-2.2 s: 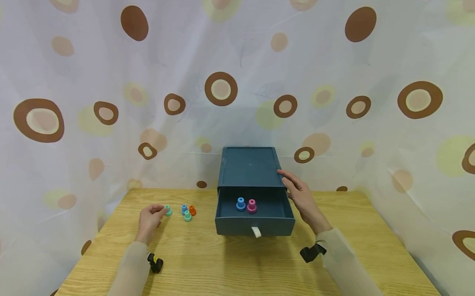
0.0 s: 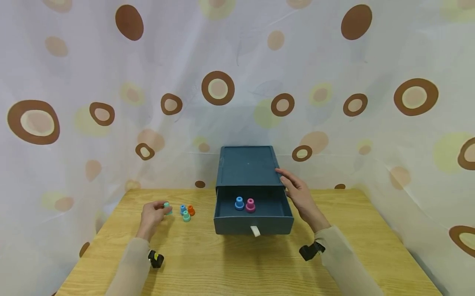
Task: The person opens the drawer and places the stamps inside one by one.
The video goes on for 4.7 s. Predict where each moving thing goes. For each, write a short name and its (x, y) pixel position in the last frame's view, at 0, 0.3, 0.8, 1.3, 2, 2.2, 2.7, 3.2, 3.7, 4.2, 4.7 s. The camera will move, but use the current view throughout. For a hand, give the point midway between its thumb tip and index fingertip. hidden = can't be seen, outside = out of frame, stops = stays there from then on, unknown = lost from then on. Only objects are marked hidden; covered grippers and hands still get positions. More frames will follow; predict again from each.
mint green stamp: (168, 208) (170, 204) (172, 196) (181, 190) (193, 183) (196, 181) (207, 179) (215, 178) (229, 181) (244, 188) (254, 193)
left hand: (178, 202) (180, 199) (182, 190) (191, 184) (203, 179) (207, 179) (218, 178) (226, 177) (239, 179) (252, 186) (262, 190)

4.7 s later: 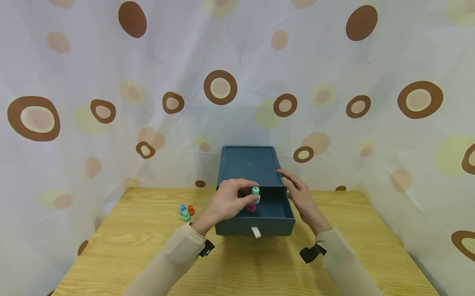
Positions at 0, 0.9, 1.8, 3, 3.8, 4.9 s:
mint green stamp: (255, 194) (265, 197) (265, 202) stops
left hand: (264, 191) (273, 195) (272, 196) (264, 190) (265, 215) (263, 228)

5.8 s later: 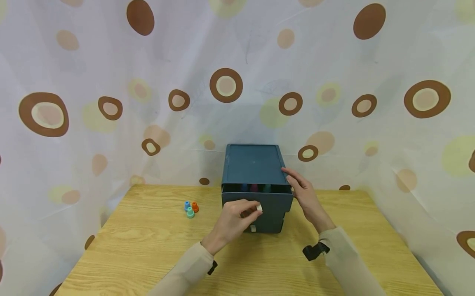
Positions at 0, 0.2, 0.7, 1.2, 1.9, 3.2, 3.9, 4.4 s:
dark blue drawer with white tab: (266, 218) (266, 218) (266, 218) (259, 212) (257, 214) (256, 226) stops
left hand: (266, 208) (266, 204) (265, 198) (261, 210) (262, 219) (264, 239) stops

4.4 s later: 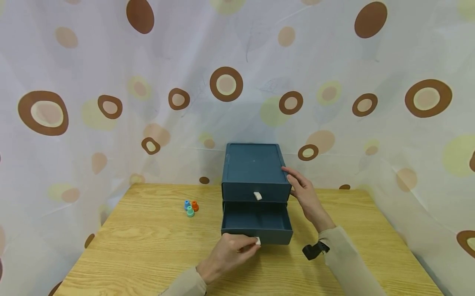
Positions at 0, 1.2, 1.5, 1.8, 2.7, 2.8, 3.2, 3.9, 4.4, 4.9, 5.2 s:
left hand: (264, 241) (239, 223) (231, 213) (224, 208) (202, 199) (201, 198) (197, 199) (198, 205) (199, 207) (200, 212) (199, 214)

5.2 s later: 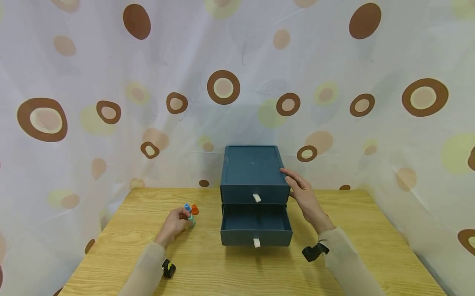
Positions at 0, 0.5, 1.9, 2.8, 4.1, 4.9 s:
mint green stamp: (191, 220) (191, 221) (196, 206) (209, 202) (232, 206) (238, 208)
left hand: (198, 217) (198, 216) (205, 201) (217, 198) (239, 202) (246, 206)

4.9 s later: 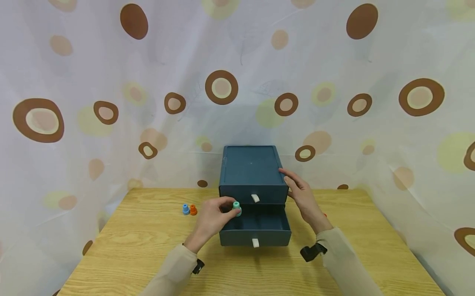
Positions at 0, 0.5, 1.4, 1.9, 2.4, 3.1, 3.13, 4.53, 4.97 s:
mint green stamp: (237, 208) (240, 211) (241, 213) (240, 221) stops
left hand: (245, 206) (248, 209) (247, 211) (246, 209) (237, 203) (216, 199) (216, 199) (192, 199) (193, 202)

